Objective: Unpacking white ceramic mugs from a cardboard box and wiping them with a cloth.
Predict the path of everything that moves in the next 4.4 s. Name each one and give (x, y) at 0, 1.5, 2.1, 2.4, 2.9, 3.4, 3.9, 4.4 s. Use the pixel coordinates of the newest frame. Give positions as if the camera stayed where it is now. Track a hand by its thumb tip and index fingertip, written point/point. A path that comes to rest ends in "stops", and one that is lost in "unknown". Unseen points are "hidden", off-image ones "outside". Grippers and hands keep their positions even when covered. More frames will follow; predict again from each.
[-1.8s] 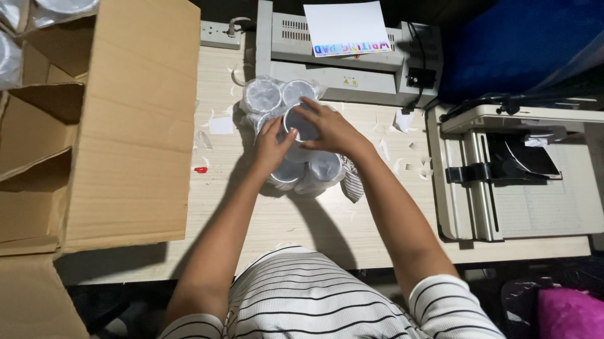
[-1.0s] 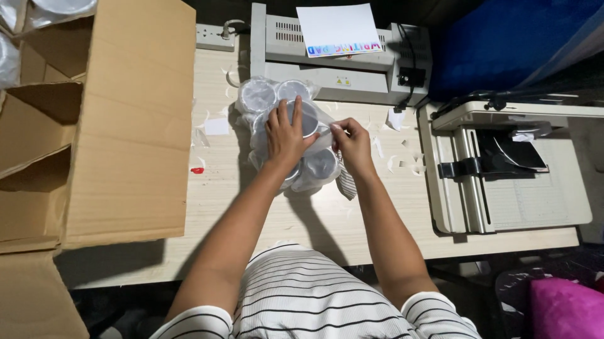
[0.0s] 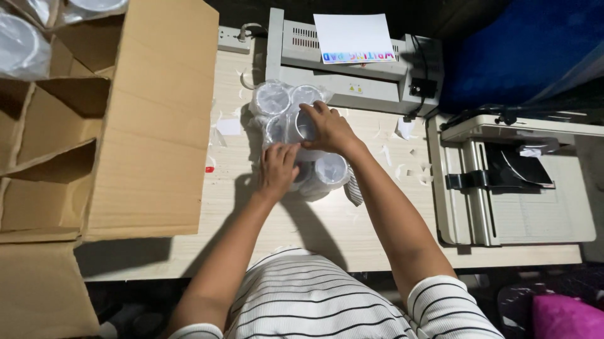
white mug in plastic wrap: (310, 127) (316, 134) (314, 128) (319, 128) (321, 130) (321, 124) (336, 131) (243, 90)
left hand: (298, 168)/(298, 143) (322, 157)/(304, 129) (320, 151)/(314, 144) (322, 151)/(316, 145) (321, 141)/(318, 137) (321, 138)/(320, 140) (327, 134)/(330, 130) (177, 14)/outside
right hand: (304, 149)/(301, 104) (334, 125)/(342, 111) (318, 136)/(316, 136) (314, 145)/(315, 142) (329, 140)/(334, 115) (324, 120)/(328, 119) (339, 117)/(337, 111) (255, 66)/(259, 54)

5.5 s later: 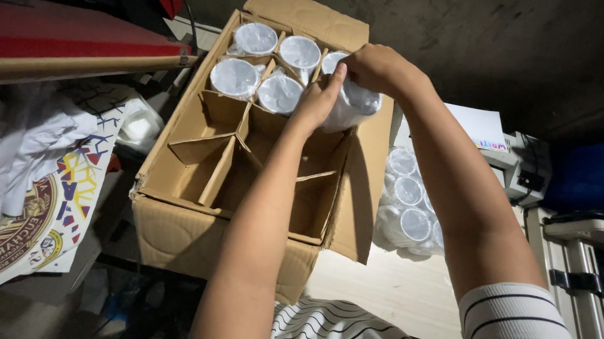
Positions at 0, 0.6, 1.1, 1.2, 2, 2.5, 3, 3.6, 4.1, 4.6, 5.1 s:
white mug in plastic wrap: (351, 102) (342, 112) (335, 115) (334, 118) (334, 112) (342, 111) (336, 106) stops
white ceramic mug: (438, 237) (438, 237) (438, 237) (438, 237) (438, 237) (438, 237) (430, 233) (425, 236) (419, 243) (459, 233) (419, 197)
white mug in plastic wrap: (412, 226) (412, 226) (412, 226) (412, 226) (412, 226) (412, 226) (412, 226) (412, 226) (412, 222) (410, 223) (439, 227)
clear plastic bag: (449, 243) (449, 243) (449, 243) (449, 243) (449, 243) (449, 243) (428, 243) (434, 246) (420, 252) (453, 235) (424, 210)
left hand: (343, 67)/(336, 76) (319, 104)/(318, 92) (318, 97)/(318, 96) (318, 100)/(318, 97) (321, 101)/(320, 101) (327, 109)/(334, 105) (425, 204)/(428, 181) (438, 232)/(439, 221) (434, 234)/(429, 222) (426, 242)/(426, 237) (437, 232)/(432, 231)
right hand: (353, 75)/(352, 72) (332, 88)/(329, 89) (329, 89)/(325, 85) (326, 91)/(327, 91) (322, 140)/(328, 103) (327, 138)/(337, 110) (444, 224)/(452, 211) (450, 233)/(452, 233) (448, 238)/(444, 229) (498, 225)/(491, 218) (454, 192)/(449, 180)

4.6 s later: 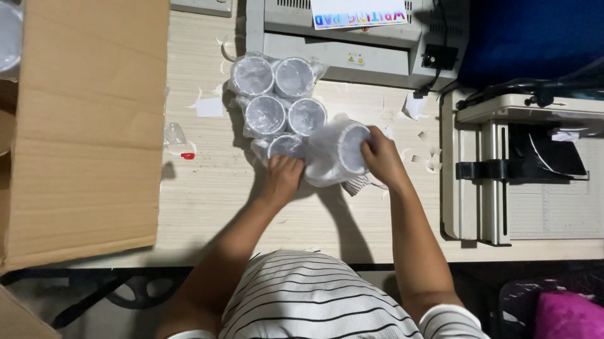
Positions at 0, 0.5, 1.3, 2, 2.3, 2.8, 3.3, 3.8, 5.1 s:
white ceramic mug: (344, 151) (295, 116) (297, 121) (296, 119) (292, 119) (293, 118) (292, 117) (298, 128) (339, 138)
white mug in plastic wrap: (286, 151) (296, 157) (293, 165) stops
clear plastic bag: (327, 158) (282, 138) (279, 145) (281, 137) (282, 140) (279, 142) (272, 147) (273, 160) (280, 119)
left hand: (301, 170)/(301, 164) (288, 166)/(285, 165) (267, 158)/(264, 158) (304, 165)/(298, 154) (274, 137)/(282, 126) (265, 126)/(267, 103) (258, 152)/(257, 136) (269, 174)/(271, 169) (259, 114)/(260, 107)
right hand: (364, 142)/(361, 132) (314, 108)/(311, 91) (327, 120)/(320, 121) (330, 131)/(320, 121) (307, 115)/(300, 100) (298, 105)/(288, 90) (302, 100)/(299, 93) (309, 111)/(313, 114) (368, 121)/(357, 120)

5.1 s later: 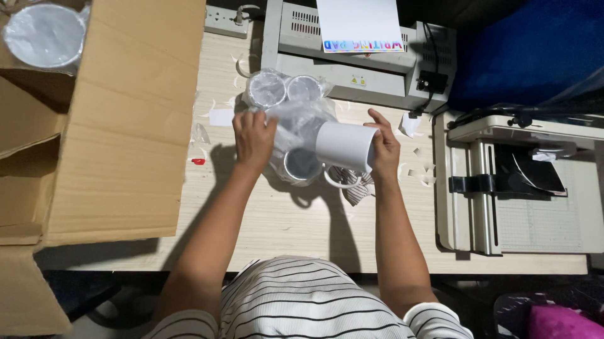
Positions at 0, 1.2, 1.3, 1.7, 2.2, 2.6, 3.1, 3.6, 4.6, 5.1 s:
white ceramic mug: (345, 147) (306, 139) (306, 139) (317, 149) (327, 143) (332, 140) (343, 142) (348, 133) (338, 138) (340, 139)
clear plastic bag: (298, 122) (327, 116) stops
striped cloth: (355, 185) (349, 158) (348, 161) (375, 141) (350, 162) (348, 172) (347, 181) (354, 172) (342, 181) (347, 179)
left hand: (272, 122)/(274, 116) (302, 163)/(301, 179) (301, 164)/(300, 180) (307, 174)/(297, 185) (320, 185)/(306, 185) (322, 176)/(302, 177) (319, 178)/(307, 172) (330, 172)/(312, 164) (316, 136)/(310, 104) (328, 136)/(304, 105)
right hand: (375, 129)/(364, 129) (354, 160)/(367, 155) (356, 164)/(362, 162) (418, 134)/(409, 136) (316, 195)/(328, 185) (348, 170)/(326, 163) (307, 189)/(321, 147) (347, 175)/(334, 155) (377, 160)/(332, 131) (360, 173)/(333, 142)

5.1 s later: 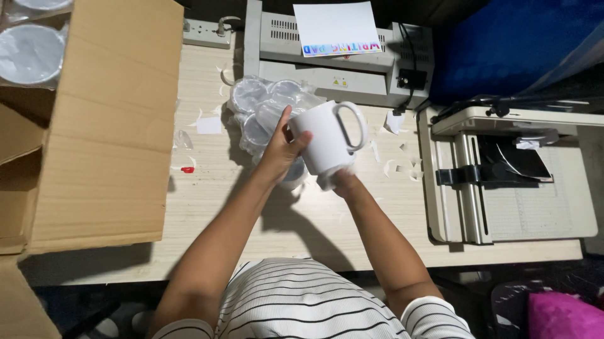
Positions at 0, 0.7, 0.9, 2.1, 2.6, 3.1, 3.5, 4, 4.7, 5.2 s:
white ceramic mug: (323, 137) (328, 135) (319, 134) (290, 118) (294, 123) (307, 131) (303, 130) (324, 134) (296, 119) (322, 147)
striped cloth: (333, 176) (334, 177) (329, 177) (337, 161) (410, 140) (355, 140) (365, 150) (320, 177) (357, 155) (349, 178)
left hand: (308, 134)/(287, 107) (289, 127)/(286, 101) (277, 133)/(286, 112) (251, 106)/(294, 110) (256, 110)/(298, 113) (281, 123)/(304, 123) (272, 116)/(302, 122) (316, 138)/(310, 116) (295, 126)/(284, 106) (331, 167)/(299, 119)
right hand: (343, 169)/(317, 141) (354, 169)/(316, 126) (361, 151)/(319, 133) (392, 164)/(377, 158) (455, 147)/(432, 120) (336, 139)/(337, 122) (348, 163)/(340, 145) (296, 190)/(302, 153) (390, 145)/(360, 134) (361, 118)/(346, 123)

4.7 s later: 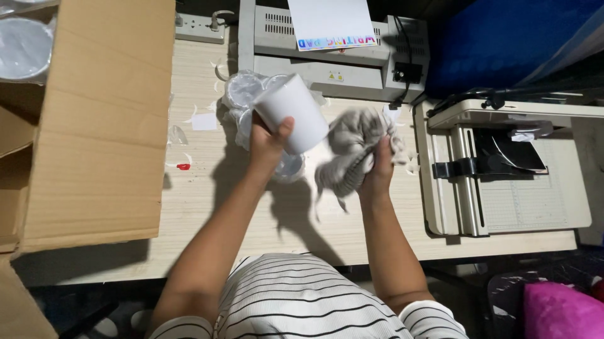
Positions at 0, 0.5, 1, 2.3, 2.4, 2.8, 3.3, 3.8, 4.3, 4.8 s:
white ceramic mug: (292, 114) (318, 143) (312, 147) (325, 144) (316, 141) (308, 150) (315, 161) (316, 162) (329, 135) (320, 136)
striped cloth: (354, 151) (346, 173) (347, 153) (362, 162) (356, 162) (367, 151) (345, 174) (343, 181) (346, 171) (341, 165)
left hand: (290, 121)/(279, 101) (327, 162)/(294, 114) (315, 163)/(298, 119) (315, 158)/(295, 123) (327, 163)/(291, 122) (305, 152)/(300, 124) (307, 171)/(307, 130) (309, 179)/(308, 127) (332, 162)/(299, 128) (314, 149)/(307, 142)
right hand: (386, 140)/(357, 129) (357, 113)/(343, 118) (349, 125)/(329, 125) (380, 115)/(360, 129) (375, 116)/(356, 128) (384, 138)/(359, 128) (351, 130)/(325, 135) (348, 136)/(321, 137) (370, 130)/(342, 119) (358, 124)/(339, 128)

